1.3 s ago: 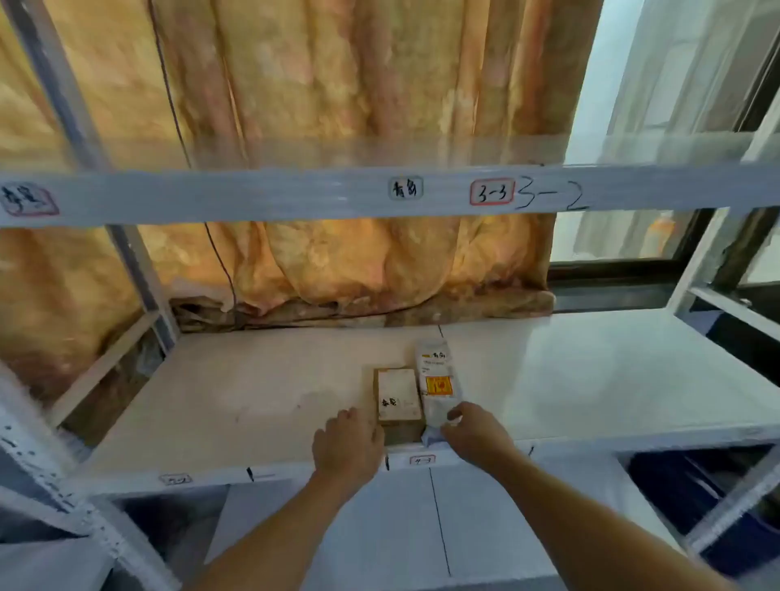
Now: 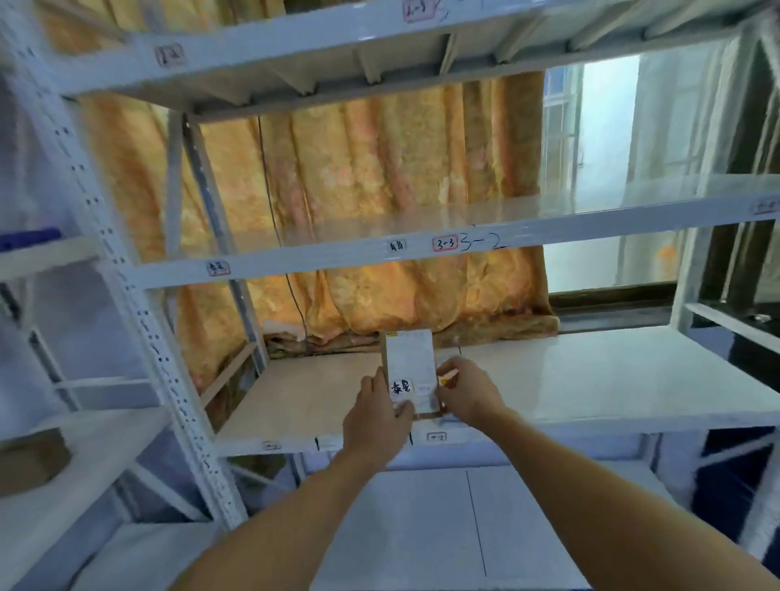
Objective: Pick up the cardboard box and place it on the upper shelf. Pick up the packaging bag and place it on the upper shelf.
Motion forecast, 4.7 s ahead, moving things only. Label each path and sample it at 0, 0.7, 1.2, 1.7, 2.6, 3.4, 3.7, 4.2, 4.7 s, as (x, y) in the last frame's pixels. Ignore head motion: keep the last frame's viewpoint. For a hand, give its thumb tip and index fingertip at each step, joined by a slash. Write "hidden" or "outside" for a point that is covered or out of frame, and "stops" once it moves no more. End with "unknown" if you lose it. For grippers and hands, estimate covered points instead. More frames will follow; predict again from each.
small cardboard box with white label: (411, 373) (415, 318) (330, 244) (224, 224) (234, 237) stops
left hand: (409, 398)/(391, 373) (424, 370)/(386, 318) (328, 291)/(292, 243) (199, 229)/(188, 213) (278, 251)/(272, 237) (433, 363)/(420, 355) (412, 379)/(403, 374) (442, 387)/(439, 400) (438, 388)/(440, 387)
right hand: (435, 387)/(439, 376) (440, 341)/(444, 324) (344, 276)/(357, 251) (223, 225)/(223, 218) (302, 245)/(297, 232) (475, 380)/(477, 367) (452, 387)/(462, 378) (463, 400)/(466, 402) (467, 399)/(471, 393)

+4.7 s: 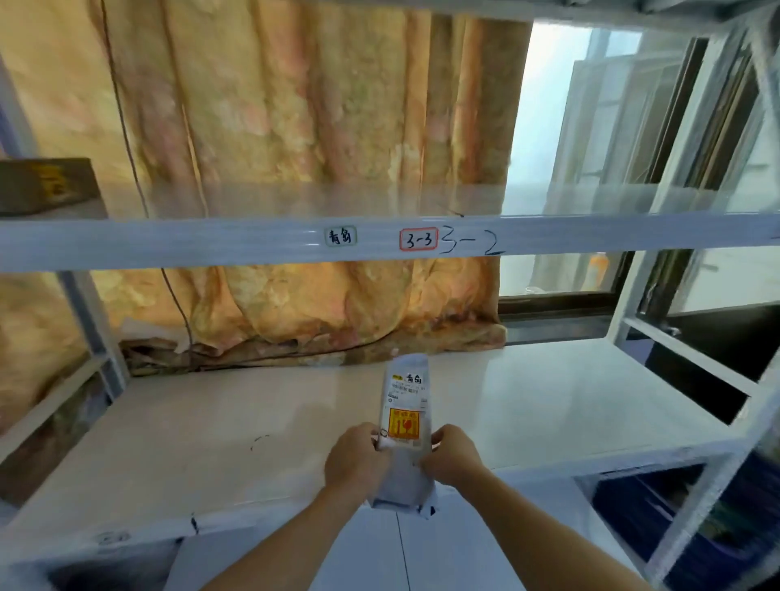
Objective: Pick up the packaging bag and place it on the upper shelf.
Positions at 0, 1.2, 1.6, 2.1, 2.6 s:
gray packaging bag with yellow sticker: (405, 431) (448, 303) (491, 246) (383, 155) (346, 178)
left hand: (387, 444)/(388, 439) (372, 456)/(367, 409) (442, 370)/(444, 324) (366, 150)/(351, 130) (341, 168)/(331, 173)
right hand: (426, 458)/(431, 446) (513, 410)/(576, 412) (583, 353)/(616, 310) (414, 173)/(427, 137) (371, 179)/(361, 179)

